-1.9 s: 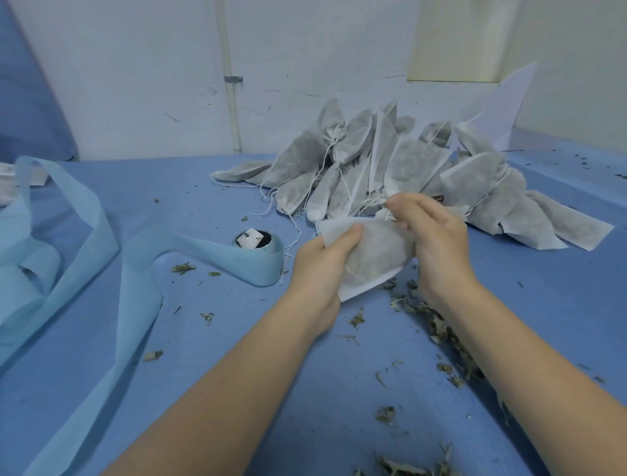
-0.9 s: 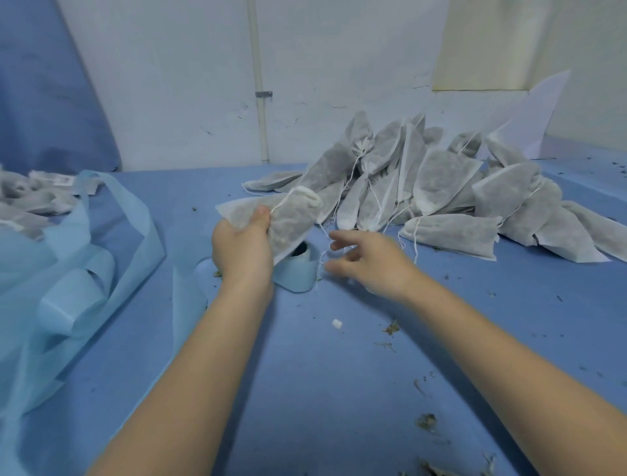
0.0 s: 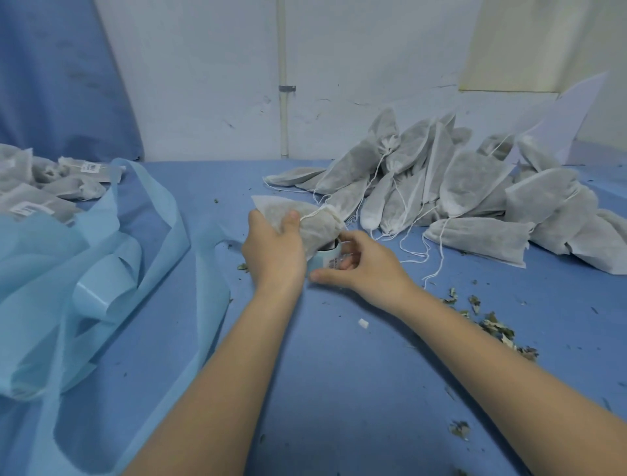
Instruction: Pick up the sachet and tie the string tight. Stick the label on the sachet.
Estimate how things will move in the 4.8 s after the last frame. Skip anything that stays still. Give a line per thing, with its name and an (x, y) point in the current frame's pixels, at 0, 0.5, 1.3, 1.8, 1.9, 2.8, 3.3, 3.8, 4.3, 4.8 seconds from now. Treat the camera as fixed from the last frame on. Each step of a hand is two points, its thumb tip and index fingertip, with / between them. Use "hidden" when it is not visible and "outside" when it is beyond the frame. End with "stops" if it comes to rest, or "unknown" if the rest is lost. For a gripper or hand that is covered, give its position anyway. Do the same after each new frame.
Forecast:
white drawstring herb sachet: (306, 222) (307, 223) (308, 225) (320, 210) (327, 214) (365, 241) (356, 230) (249, 136) hidden hidden
small white printed label: (334, 262) (333, 265) (340, 253) (346, 243) (352, 236) (376, 244) (352, 216) (256, 122) hidden hidden
left hand: (286, 207)/(275, 218) (285, 208)/(273, 220) (287, 210)/(275, 225) (317, 203)/(309, 207) (332, 209)/(325, 203) (382, 261)/(373, 236) (347, 211)/(352, 217) (302, 191)/(319, 205) (345, 187)/(378, 207) (445, 225)/(438, 239)
right hand: (308, 275)/(330, 238) (327, 267)/(333, 256) (314, 273)/(330, 276) (338, 249)/(356, 240) (346, 241)/(364, 234) (365, 215)/(370, 210) (357, 230)/(387, 189) (286, 144)/(302, 141) (343, 133)/(312, 152) (526, 199)/(500, 203)

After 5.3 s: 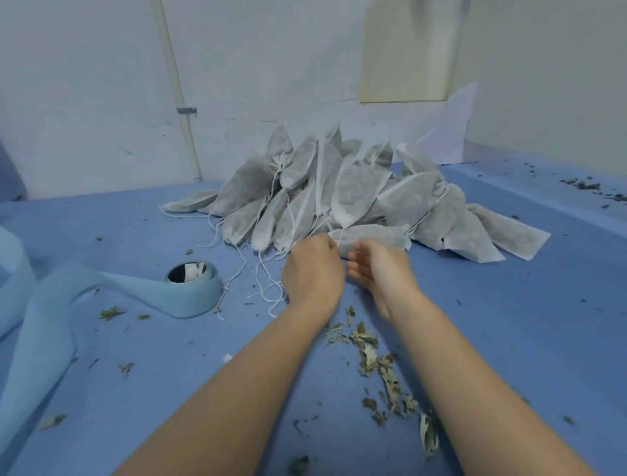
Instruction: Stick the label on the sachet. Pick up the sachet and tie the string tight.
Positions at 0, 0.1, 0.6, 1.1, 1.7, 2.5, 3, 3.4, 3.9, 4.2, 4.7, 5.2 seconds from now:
white drawstring herb sachet: (358, 190) (355, 201) (353, 213) (339, 238) (224, 327) (233, 326) (229, 328) (230, 328) (233, 328) (235, 328) (229, 328) (223, 330)
left hand: (330, 243)/(333, 249) (336, 248)/(344, 252) (367, 271)/(372, 275) (323, 248)/(351, 212) (306, 250)/(303, 252) (288, 263)/(289, 267) (275, 257)/(285, 267) (279, 264)/(291, 272) (295, 273)/(299, 278) (291, 268)/(298, 274) (288, 270)/(297, 260) (284, 270)/(284, 272)
right hand: (358, 247)/(353, 249) (353, 247)/(348, 251) (362, 232)/(353, 234) (343, 235)/(353, 254) (320, 245)/(325, 274) (306, 281)/(273, 244) (298, 281)/(282, 268) (290, 276)/(287, 282) (301, 271)/(304, 280) (303, 271)/(300, 280) (301, 272)/(295, 276) (295, 267)/(301, 278)

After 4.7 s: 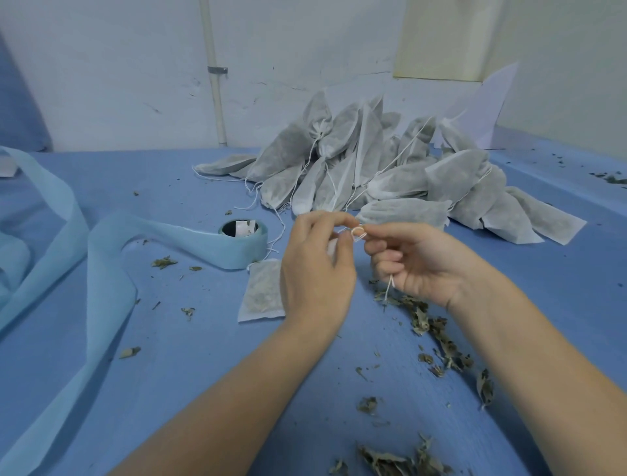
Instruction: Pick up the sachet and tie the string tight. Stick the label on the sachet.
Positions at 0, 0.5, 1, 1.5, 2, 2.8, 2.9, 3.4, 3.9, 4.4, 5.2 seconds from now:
white drawstring herb sachet: (270, 288) (264, 289) (271, 282) (364, 310) (374, 255) (342, 249) (336, 239) (233, 181) (229, 186) (242, 200) (244, 200)
small white printed label: hidden hidden hidden hidden hidden hidden hidden hidden hidden (259, 254) (252, 241)
left hand: (347, 231)/(358, 221) (344, 230)/(344, 232) (348, 201)/(355, 207) (322, 193)/(329, 198) (358, 244)/(362, 243) (334, 229)/(336, 226) (323, 221)/(322, 217) (207, 173)/(203, 170) (197, 172)/(192, 178) (206, 186)/(203, 187) (207, 187)/(202, 186)
right hand: (363, 233)/(357, 236) (354, 228)/(355, 241) (356, 208)/(352, 218) (352, 209)/(355, 211) (410, 198)/(411, 201) (347, 222)/(344, 221) (366, 194)/(352, 189) (265, 248)/(275, 209) (229, 256)/(257, 223) (251, 258)/(262, 234) (241, 260)/(256, 265)

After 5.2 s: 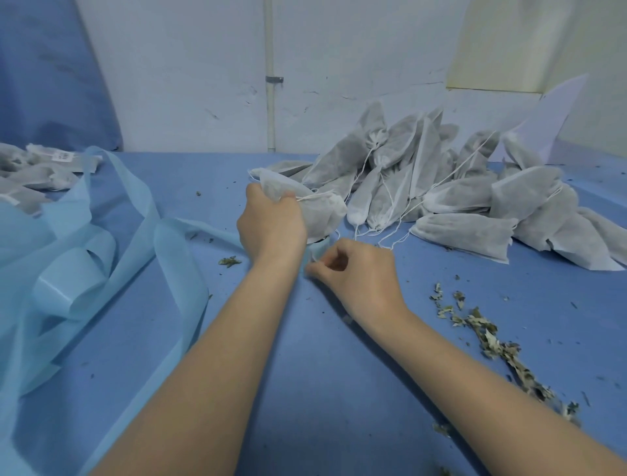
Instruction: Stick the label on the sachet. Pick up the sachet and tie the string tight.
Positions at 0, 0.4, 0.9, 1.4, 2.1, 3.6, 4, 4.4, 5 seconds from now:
white drawstring herb sachet: (310, 207) (313, 194) (359, 202) (378, 214) (378, 213) hidden hidden hidden hidden
white drawstring herb sachet: (466, 235) (466, 235) (466, 235) (466, 235) (466, 235) hidden (482, 239) (468, 184) (426, 225)
small white printed label: (320, 248) (320, 239) (358, 217) (380, 204) (376, 201) hidden hidden hidden hidden
left hand: (278, 193)/(272, 192) (292, 173)/(287, 180) (354, 199)/(354, 181) (384, 220)/(376, 189) (370, 188)/(372, 199) (439, 244)/(448, 240) (466, 227)/(463, 217) (462, 196)/(435, 198) (418, 228)/(421, 257)
right hand: (304, 265)/(320, 271) (312, 249)/(327, 242) (356, 211)/(371, 204) (372, 205)/(399, 162) (367, 212)/(379, 171) (466, 193)/(448, 203) (497, 201)/(483, 205) (505, 197)/(504, 196) (459, 208)/(462, 243)

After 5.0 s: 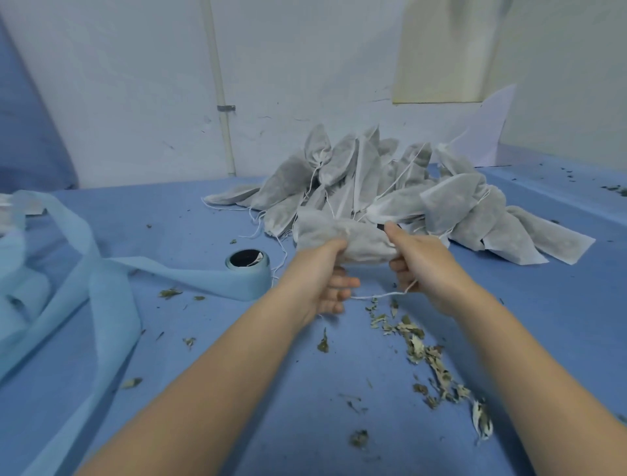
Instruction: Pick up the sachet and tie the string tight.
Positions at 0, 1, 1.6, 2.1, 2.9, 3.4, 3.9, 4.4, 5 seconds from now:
white drawstring herb sachet: (348, 239) (283, 291) (261, 304) (237, 317) (227, 324) (221, 320) (213, 324) (211, 323) (206, 323)
left hand: (346, 242)/(351, 270) (363, 281)/(360, 256) (352, 222)/(345, 256) (322, 245)/(317, 253) (299, 251)/(312, 261) (317, 261)/(326, 270) (304, 255)/(305, 263) (304, 256)/(310, 259) (306, 260)/(305, 264)
right hand: (384, 220)/(390, 252) (362, 240)/(356, 251) (375, 217)/(382, 243) (340, 260)/(319, 227) (319, 272)/(321, 257) (317, 263)/(314, 269) (314, 265)/(313, 271) (321, 264)/(318, 274) (315, 262)/(313, 269)

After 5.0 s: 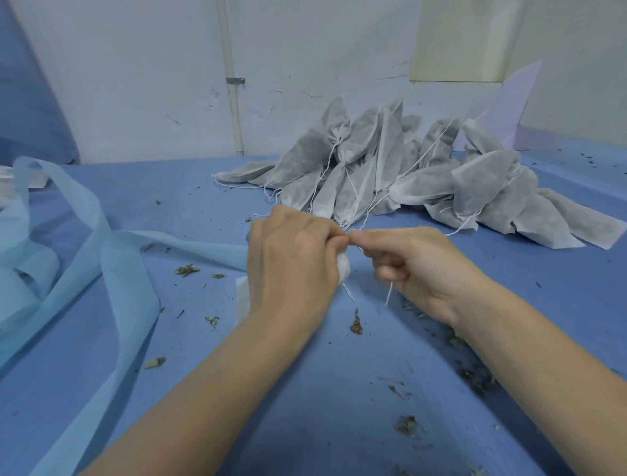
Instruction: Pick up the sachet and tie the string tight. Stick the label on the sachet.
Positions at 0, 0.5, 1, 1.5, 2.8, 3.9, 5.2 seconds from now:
white drawstring herb sachet: (245, 297) (324, 288) (347, 320) (359, 266) (233, 200) (253, 211) (271, 199)
label roll with blue backing strip: (266, 246) (266, 246) (266, 246) (266, 246) (266, 246) (268, 257) (271, 267)
small white printed label: hidden hidden hidden hidden hidden (281, 258) (285, 229)
left hand: (340, 235)/(337, 240) (346, 216)/(351, 229) (326, 204)/(329, 214) (362, 247)/(363, 251) (232, 194)/(225, 191) (242, 199)/(221, 202) (286, 207)/(272, 189)
right hand: (348, 238)/(346, 245) (348, 215)/(342, 227) (351, 218)/(352, 224) (392, 200)/(392, 205) (275, 263)/(283, 222) (280, 259)/(283, 246) (287, 227)/(298, 218)

